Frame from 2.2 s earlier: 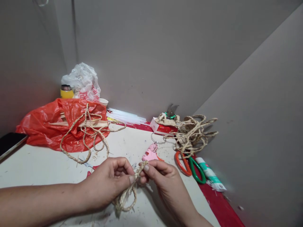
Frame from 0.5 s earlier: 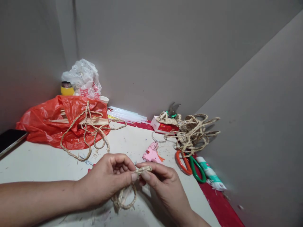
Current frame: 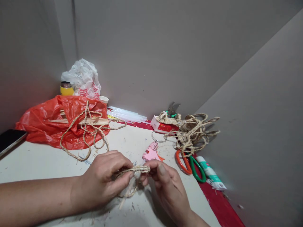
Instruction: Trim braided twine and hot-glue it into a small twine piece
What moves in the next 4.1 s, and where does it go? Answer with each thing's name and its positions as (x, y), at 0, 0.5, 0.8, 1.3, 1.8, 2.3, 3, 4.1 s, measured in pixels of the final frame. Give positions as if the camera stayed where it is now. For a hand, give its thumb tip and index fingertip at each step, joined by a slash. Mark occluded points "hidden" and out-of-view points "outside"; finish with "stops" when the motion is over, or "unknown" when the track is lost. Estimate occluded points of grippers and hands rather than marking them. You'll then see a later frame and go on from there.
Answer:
small looped braided twine piece: (134, 177) (131, 178) (134, 179) (129, 191) (122, 180) (114, 146) (117, 159) (127, 162)
pink hot glue gun: (152, 153) (152, 153) (152, 153) (152, 153) (152, 153) (151, 153) (163, 143) (162, 170)
left hand: (166, 170)/(168, 171) (169, 173)/(169, 173) (172, 173)/(173, 176) (168, 176)/(172, 178) (163, 159)/(162, 157) (143, 121)/(140, 119) (155, 143)/(153, 141) (162, 148)/(161, 146)
right hand: (191, 163)/(178, 168) (174, 170)/(172, 176) (172, 174)/(170, 180) (172, 173)/(173, 187) (179, 157)/(184, 168) (190, 162)/(194, 167) (205, 149)/(208, 137) (178, 170)/(172, 165)

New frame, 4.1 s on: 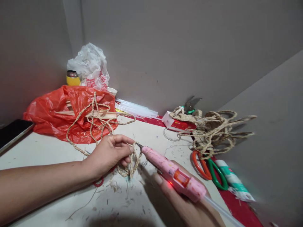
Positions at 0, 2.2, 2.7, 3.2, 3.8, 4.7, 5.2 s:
small looped braided twine piece: (133, 159) (137, 159) (136, 159) (132, 156) (142, 171) (147, 176) (148, 175)
pink hot glue gun: (174, 173) (176, 178) (175, 179) (172, 153) (154, 153) stops
left hand: (172, 147)/(171, 143) (171, 146)/(169, 144) (171, 146)/(169, 144) (169, 140)/(167, 137) (181, 162)/(185, 158) (182, 176)/(190, 164) (187, 182)/(188, 165)
right hand: (191, 173)/(184, 166) (190, 174)/(200, 186) (189, 174)/(196, 186) (205, 158)/(205, 159) (199, 166)/(196, 166) (186, 179)/(185, 166) (188, 176)/(189, 169)

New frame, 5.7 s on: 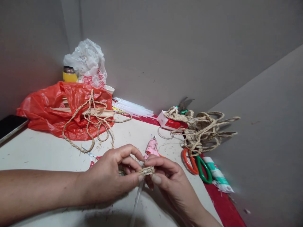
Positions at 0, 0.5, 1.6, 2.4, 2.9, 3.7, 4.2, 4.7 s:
small looped braided twine piece: (146, 171) (146, 171) (122, 158) (53, 146) (69, 156) (89, 155) (93, 167) (114, 157)
left hand: (180, 174)/(179, 163) (182, 173)/(180, 163) (173, 160)/(174, 140) (174, 169)/(167, 126) (166, 153)/(164, 145) (185, 155)/(179, 145) (208, 160)/(190, 150) (201, 158)/(194, 158)
right hand: (186, 174)/(183, 164) (204, 165)/(183, 146) (203, 148)/(200, 166) (149, 175)/(141, 180) (151, 171)/(147, 179) (165, 171)/(161, 164) (182, 178)/(168, 178) (174, 172)/(169, 167)

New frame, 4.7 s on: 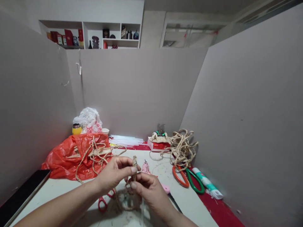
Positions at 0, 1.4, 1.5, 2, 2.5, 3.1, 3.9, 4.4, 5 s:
left hand: (175, 168)/(174, 171) (170, 162)/(170, 165) (170, 161)/(169, 166) (170, 161)/(170, 165) (170, 164)/(170, 165) (174, 172)/(173, 173) (172, 175)/(170, 177) (169, 171)/(168, 174) (170, 170)/(169, 172)
right hand: (165, 182)/(165, 183) (172, 172)/(171, 173) (173, 171)/(172, 173) (170, 175)/(169, 173) (169, 177)/(170, 184) (171, 179)/(168, 189) (170, 181)/(165, 191) (168, 189)/(166, 193) (167, 183)/(164, 187)

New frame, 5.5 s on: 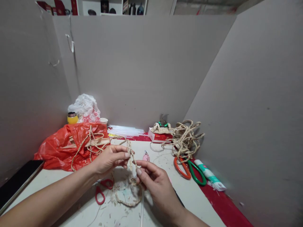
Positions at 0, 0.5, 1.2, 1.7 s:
small looped braided twine piece: (133, 170) (125, 174) (124, 186) (123, 188)
pink hot glue gun: (146, 158) (146, 158) (152, 173) (192, 162)
left hand: (167, 153)/(169, 154) (158, 154)/(160, 156) (155, 173)/(151, 171) (156, 173)/(152, 172)
right hand: (172, 166)/(169, 161) (183, 151)/(184, 151) (197, 178)/(188, 167) (205, 161)/(203, 158)

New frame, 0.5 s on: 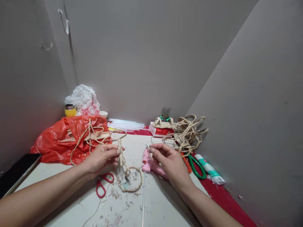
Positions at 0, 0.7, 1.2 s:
small looped braided twine piece: (125, 169) (124, 181) (123, 183)
pink hot glue gun: (149, 163) (153, 167) (201, 159)
left hand: (159, 149)/(160, 151) (156, 168)/(152, 165) (157, 168)/(153, 167)
right hand: (185, 145)/(186, 145) (197, 172)/(189, 161) (207, 156)/(206, 153)

